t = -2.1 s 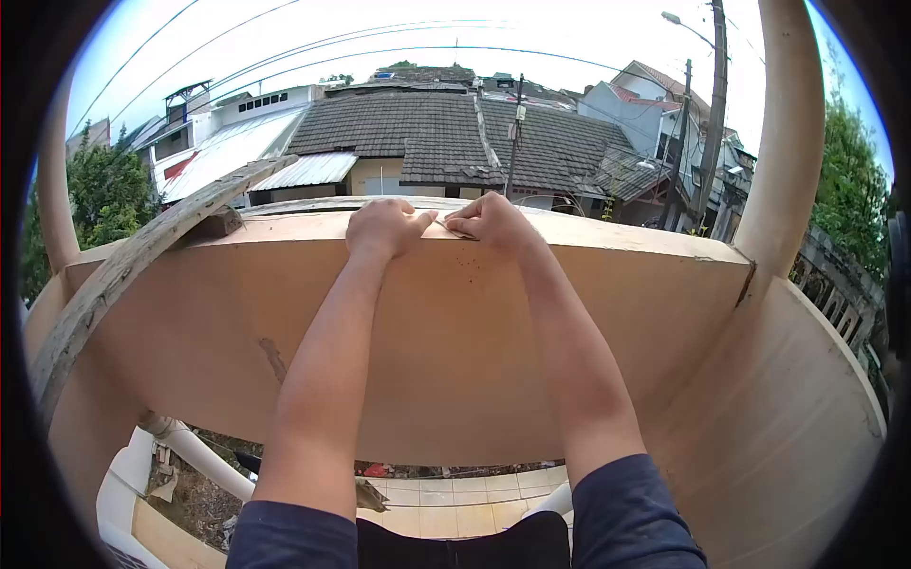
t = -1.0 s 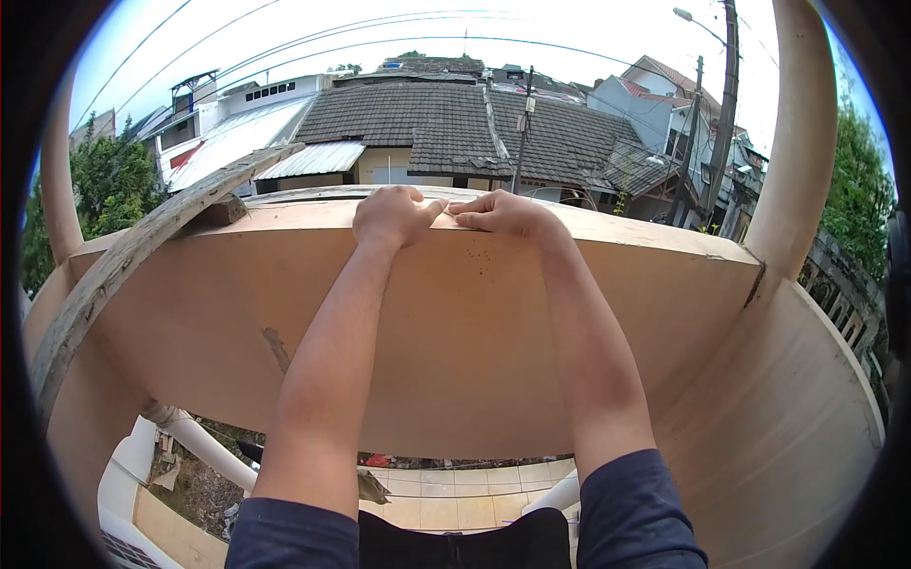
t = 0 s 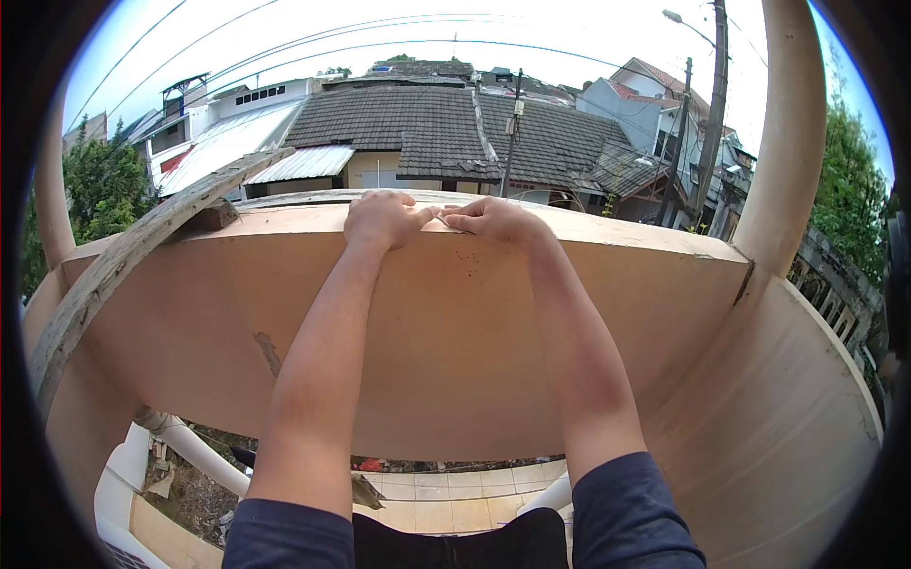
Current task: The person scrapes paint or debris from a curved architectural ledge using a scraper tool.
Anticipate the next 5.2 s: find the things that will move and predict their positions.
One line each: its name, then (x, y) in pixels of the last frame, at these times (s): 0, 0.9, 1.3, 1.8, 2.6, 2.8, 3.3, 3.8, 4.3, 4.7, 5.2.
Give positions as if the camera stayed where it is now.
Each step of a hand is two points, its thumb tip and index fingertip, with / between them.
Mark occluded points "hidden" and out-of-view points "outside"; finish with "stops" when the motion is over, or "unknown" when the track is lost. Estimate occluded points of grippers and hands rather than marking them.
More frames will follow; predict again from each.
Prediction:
small folded piece of sandpaper: (444, 218) (449, 218) (461, 221) (454, 214) (453, 213) (456, 215) (463, 214) (451, 213) stops
right hand: (444, 220)/(441, 218) (450, 216)/(452, 216) (453, 210)/(460, 214) (445, 218)/(455, 223) (450, 214)/(452, 216) (457, 212)/(460, 211) (465, 210)/(472, 214) (448, 206)/(459, 212) (445, 214)/(456, 214) (437, 220)/(452, 212) (437, 219)/(455, 217)

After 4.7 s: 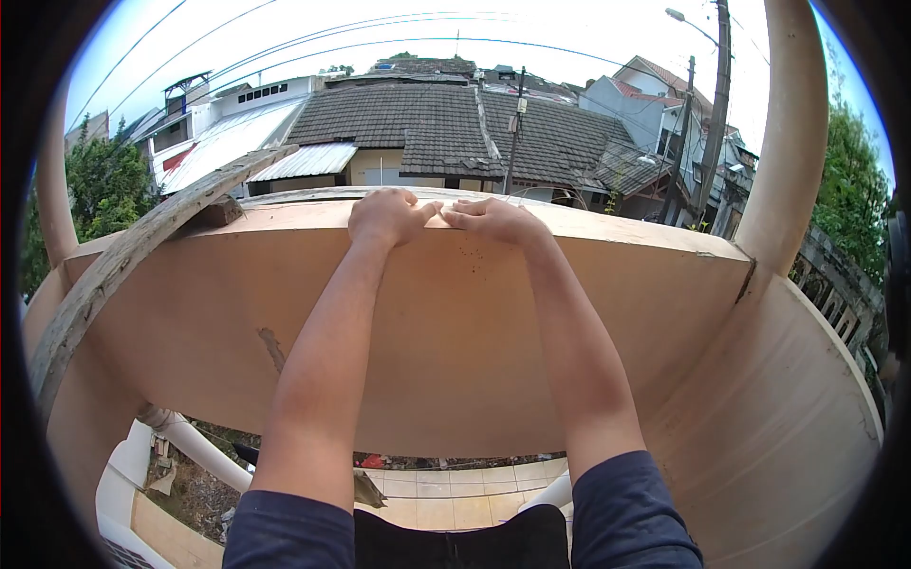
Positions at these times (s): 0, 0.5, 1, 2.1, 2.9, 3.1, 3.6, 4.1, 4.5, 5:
small folded piece of sandpaper: (447, 211) (449, 212) (449, 211) (448, 211) (461, 217) (451, 209) (457, 223) (459, 220) (460, 211) (474, 220)
right hand: (441, 216)/(456, 209) (441, 215)/(459, 214) (442, 214)/(458, 214) (440, 217)/(450, 215) (440, 225)/(452, 215) (439, 218)/(452, 213) (445, 248)/(448, 219) (440, 231)/(452, 219) (467, 210)/(470, 211) (464, 219)/(459, 217)

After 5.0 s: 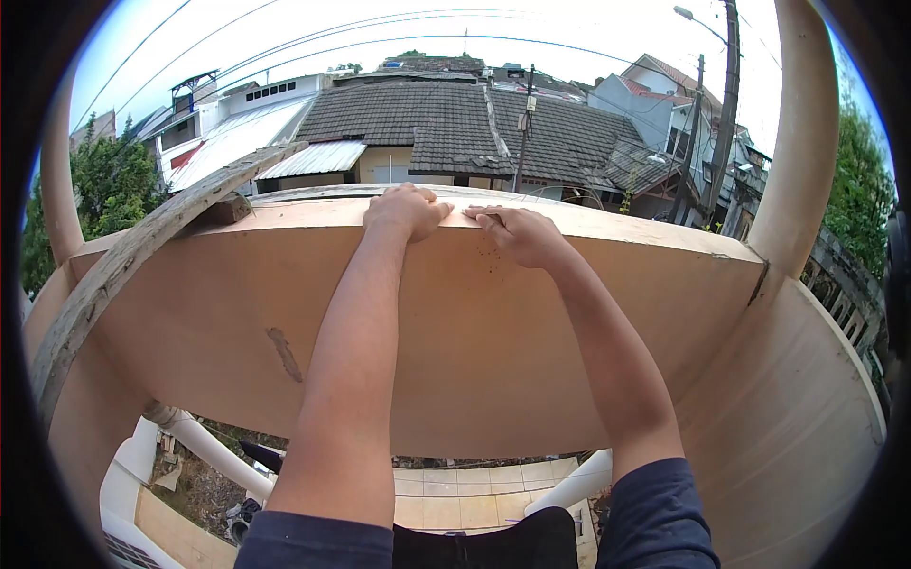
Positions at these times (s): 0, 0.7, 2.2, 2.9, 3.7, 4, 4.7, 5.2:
small folded piece of sandpaper: (491, 219) (504, 212) (528, 237) (531, 233) (522, 239) (533, 238) (509, 242) (546, 241)
right hand: (482, 218)/(476, 216) (503, 212)/(508, 226) (507, 234)/(530, 219) (515, 245)/(530, 223) (518, 236)/(514, 219) (523, 234)/(525, 220) (506, 236)/(508, 223) (536, 231)/(543, 224)

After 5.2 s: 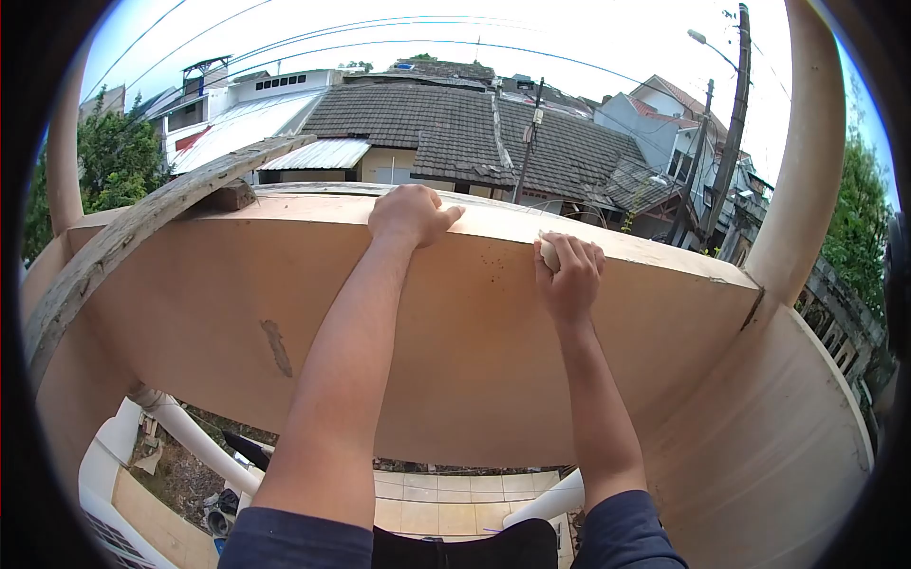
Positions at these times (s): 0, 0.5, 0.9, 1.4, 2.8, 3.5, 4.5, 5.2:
small folded piece of sandpaper: (549, 255) (537, 258) (525, 254) (512, 234) (500, 190) (428, 216) (441, 221) (461, 243)
left hand: (458, 211)/(435, 208) (458, 210)/(435, 213) (457, 210)/(435, 210) (458, 207)/(437, 209) (464, 167)/(466, 146) (443, 220)/(434, 209) (442, 232)/(441, 220) (459, 256)/(466, 235)
right hand: (541, 244)/(548, 237) (532, 251)/(538, 239) (519, 248)/(526, 237) (503, 222)/(513, 229) (494, 175)/(492, 187) (479, 199)/(500, 202) stops

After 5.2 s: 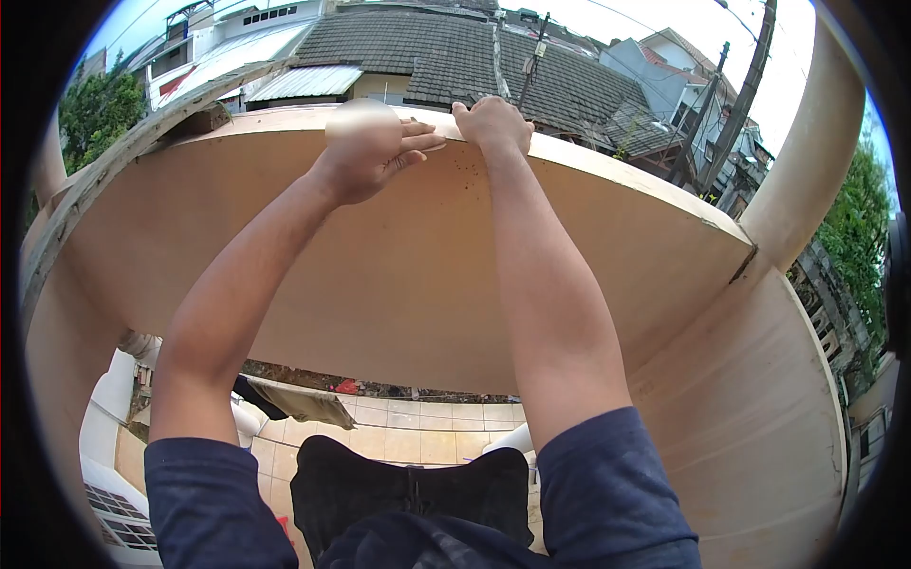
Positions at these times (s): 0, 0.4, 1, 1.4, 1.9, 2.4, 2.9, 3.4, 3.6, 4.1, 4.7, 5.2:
small folded piece of sandpaper: (431, 145) (395, 134) (396, 133) (396, 132) (397, 132) (428, 132) (390, 129) (404, 117) (422, 116) (420, 111) (431, 120) (430, 123)
left hand: (428, 157)/(439, 138) (385, 138)/(392, 122) (365, 124)/(368, 122) (387, 116)/(379, 129) (408, 130)/(403, 123) (413, 136)/(418, 131) (405, 134)/(412, 123) (401, 110)/(403, 120) (421, 111)/(412, 115) (419, 103)/(415, 110) (425, 116)/(421, 126) (427, 122)/(429, 123)
right hand: (457, 106)/(480, 118) (457, 108)/(481, 117) (420, 114)/(450, 107) (423, 115)/(448, 104) (427, 111)/(459, 105) (434, 109)/(464, 108) (431, 112)/(463, 108) (431, 113)/(461, 108) (434, 112)/(463, 109) (434, 116)/(467, 114) (447, 108)/(454, 113) (452, 115)/(459, 118)

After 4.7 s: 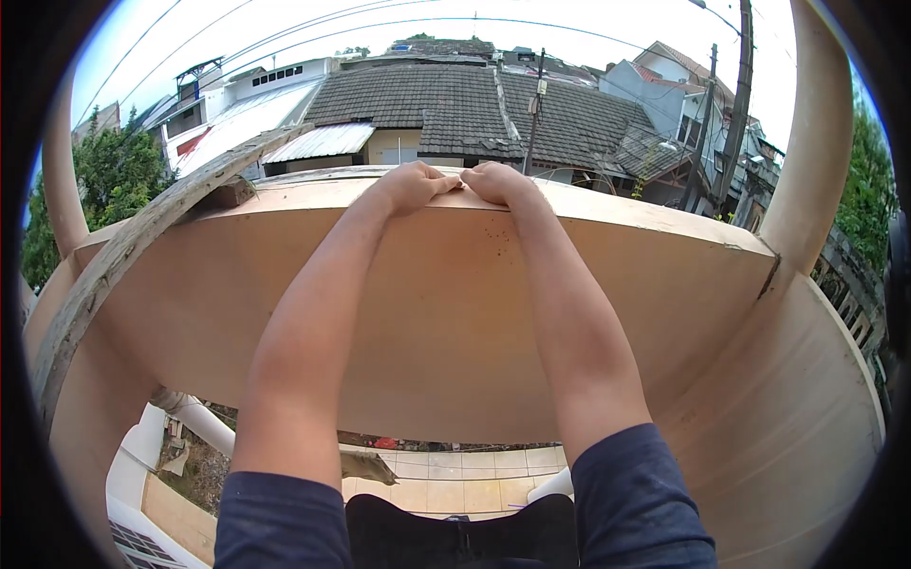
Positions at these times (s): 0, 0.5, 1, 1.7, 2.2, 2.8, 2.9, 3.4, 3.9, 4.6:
small folded piece of sandpaper: (455, 186) (455, 190) (449, 181) (437, 180) (445, 185) (444, 184) (443, 187) (446, 194) (451, 200) (434, 182)
left hand: (449, 184)/(445, 193) (453, 190)/(453, 190) (447, 181)/(448, 181) (439, 178)/(436, 180) (442, 188)/(437, 193) (446, 186)/(434, 189) (448, 186)/(432, 189) (475, 215)/(453, 191) (462, 208)/(449, 194) (455, 184)/(419, 181)

